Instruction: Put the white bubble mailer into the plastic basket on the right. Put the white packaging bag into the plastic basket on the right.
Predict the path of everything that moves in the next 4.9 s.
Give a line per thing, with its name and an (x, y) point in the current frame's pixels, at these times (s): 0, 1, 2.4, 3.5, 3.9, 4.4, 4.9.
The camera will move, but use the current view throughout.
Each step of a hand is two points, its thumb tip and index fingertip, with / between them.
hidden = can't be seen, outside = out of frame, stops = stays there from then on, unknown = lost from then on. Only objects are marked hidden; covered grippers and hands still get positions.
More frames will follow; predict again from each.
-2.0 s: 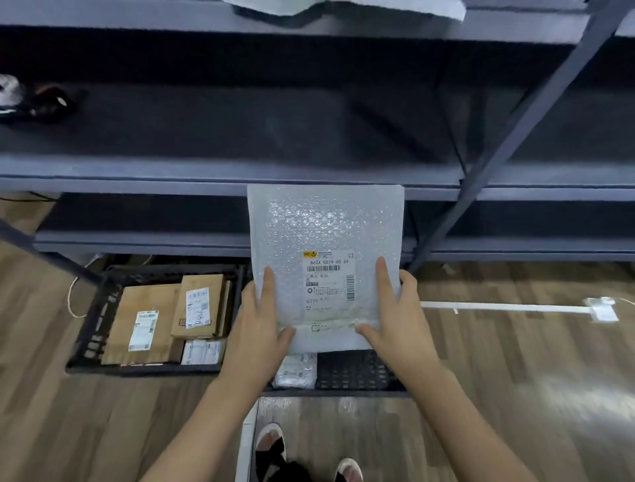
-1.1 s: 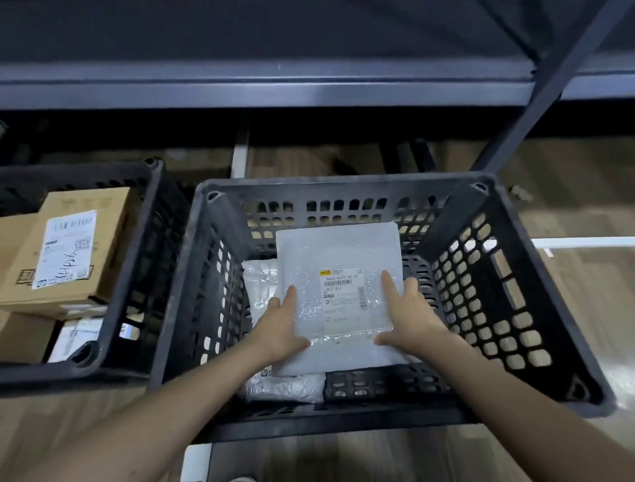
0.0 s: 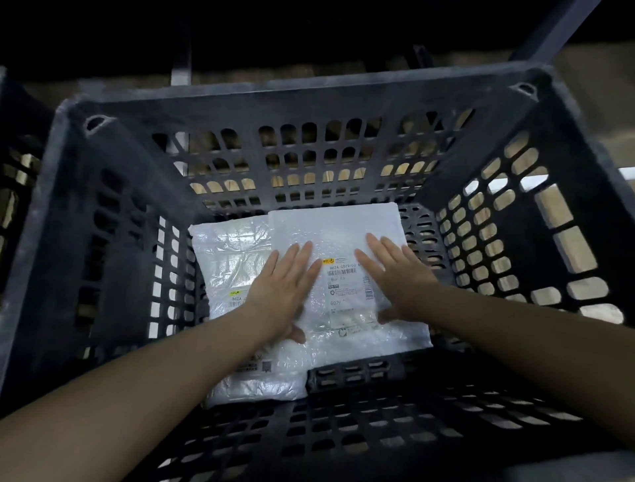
left hand: (310, 334)/(320, 252) (316, 346)/(310, 265) (297, 307)/(291, 235) unknown
right hand: (372, 318)/(358, 241) (394, 334)/(372, 261) (406, 311)/(384, 228) unknown

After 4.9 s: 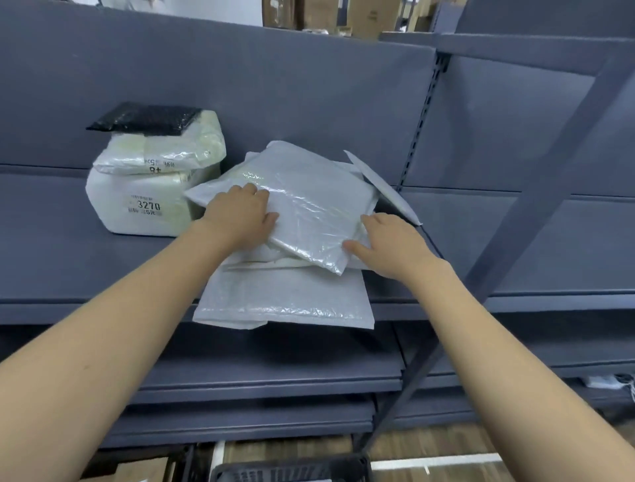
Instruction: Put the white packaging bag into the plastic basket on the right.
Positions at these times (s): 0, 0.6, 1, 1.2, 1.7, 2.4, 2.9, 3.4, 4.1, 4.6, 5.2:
white packaging bag with yellow tape: (298, 204) (300, 204) (295, 208) (287, 240) (263, 373) outside outside outside outside outside outside
left hand: (272, 210)/(260, 199) (269, 214)/(240, 182) (264, 207)/(247, 194) (249, 242)/(238, 221) (179, 408)/(149, 357) outside outside/(47, 457) outside outside outside outside
right hand: (344, 240)/(363, 226) (323, 246)/(350, 228) (334, 247)/(349, 227) (340, 273)/(352, 236) (362, 431)/(384, 370) outside outside outside outside outside outside

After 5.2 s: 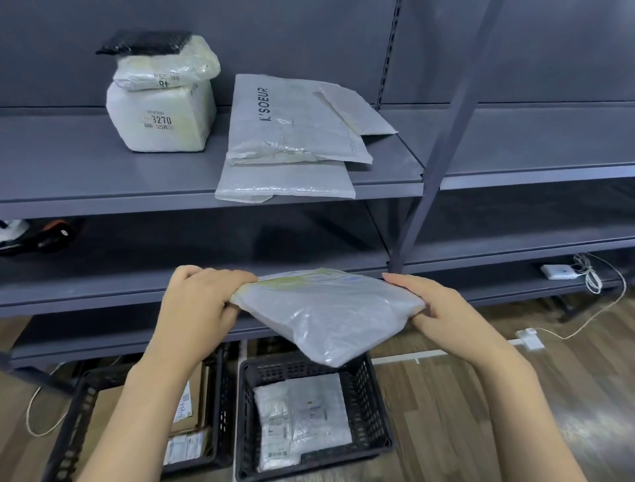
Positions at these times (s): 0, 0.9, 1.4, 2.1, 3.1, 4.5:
white packaging bag with yellow tape: (325, 308) (321, 317) (303, 335) (323, 341) (343, 299) (296, 413)
left hand: (232, 298)/(257, 291) (297, 321)/(285, 300) (266, 294)/(248, 254) (262, 295)/(254, 284) (288, 334)/(269, 265) (278, 427)/(270, 399)
right hand: (413, 309)/(375, 280) (395, 331)/(355, 302) (372, 302)/(359, 285) (406, 304)/(407, 256) (381, 333)/(416, 276) (318, 412)/(324, 381)

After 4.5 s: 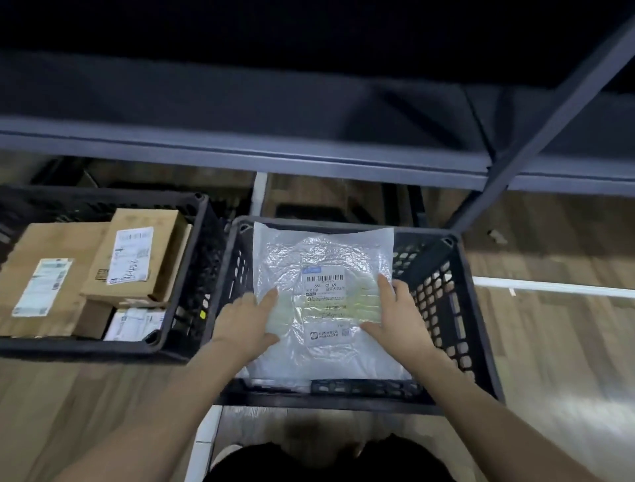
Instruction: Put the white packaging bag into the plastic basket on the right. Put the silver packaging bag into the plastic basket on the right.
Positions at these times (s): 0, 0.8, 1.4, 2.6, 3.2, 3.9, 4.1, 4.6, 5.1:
white packaging bag with yellow tape: (322, 303) (302, 323) (303, 324) (302, 326) (304, 317) stops
left hand: (281, 328)/(274, 279) (263, 326)/(264, 312) (279, 328)/(288, 280) (278, 329)/(287, 283) (276, 339)/(285, 300) unknown
right hand: (359, 320)/(379, 271) (327, 335)/(336, 296) (323, 333)/(320, 290) (327, 347)/(323, 289) (335, 345)/(331, 290) outside unknown

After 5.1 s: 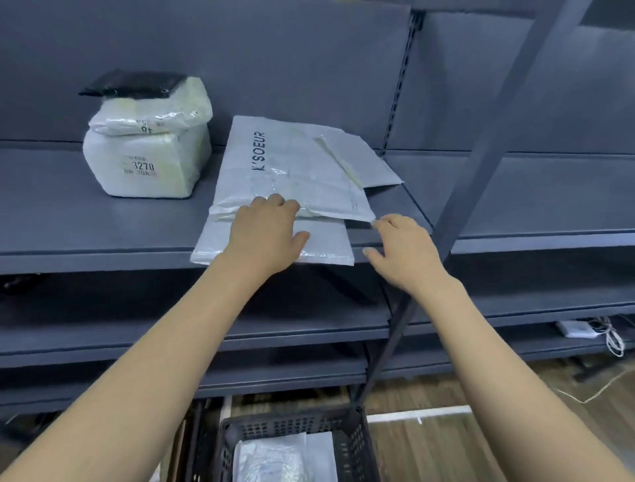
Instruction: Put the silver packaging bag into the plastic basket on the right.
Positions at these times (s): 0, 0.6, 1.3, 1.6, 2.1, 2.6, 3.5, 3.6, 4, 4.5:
small silver packaging bag: (359, 161) (359, 161) (358, 156) (366, 156) (350, 238) (286, 310) (232, 359) (237, 357) (239, 353) (235, 373)
left hand: (306, 227)/(293, 203) (330, 162)/(342, 140) (341, 155)/(349, 150) (340, 155)/(354, 152) (280, 243)/(303, 209) (204, 327)/(214, 333) (144, 367)/(189, 348) (144, 365)/(181, 372) (171, 365)/(192, 330) (129, 321)/(156, 291)
right hand: (369, 245)/(376, 224) (389, 191)/(389, 174) (388, 188)/(384, 157) (398, 181)/(389, 164) (410, 251)/(392, 221) (368, 318)/(337, 285) (273, 385)/(293, 297) (276, 390)/(276, 311) (309, 339)/(297, 312) (294, 340)/(288, 317)

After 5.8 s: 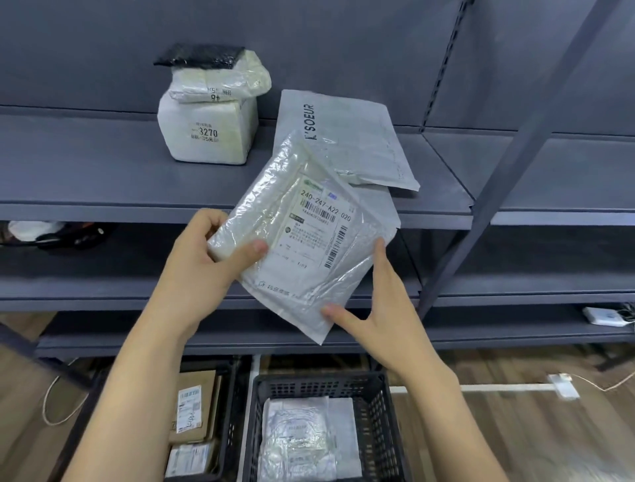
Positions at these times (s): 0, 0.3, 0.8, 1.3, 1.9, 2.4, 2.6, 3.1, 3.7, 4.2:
small silver packaging bag: (303, 238) (326, 233) (334, 272) (330, 374) (320, 444) (343, 425) (348, 422) (344, 417) stops
left hand: (265, 241)/(245, 233) (286, 261)/(270, 245) (297, 313)/(262, 235) (305, 408)/(287, 347) (300, 472)/(289, 427) (324, 438)/(319, 411) (334, 438)/(328, 412) (337, 436)/(334, 403) (338, 435)/(335, 409) (339, 441)/(338, 424)
right hand: (320, 307)/(379, 231) (330, 296)/(386, 223) (343, 320)/(389, 249) (344, 410)/(369, 351) (337, 462)/(347, 415) (352, 439)/(362, 409) (359, 437)/(365, 407) (354, 429)/(359, 400) (353, 436)/(351, 408) (360, 436)/(350, 414)

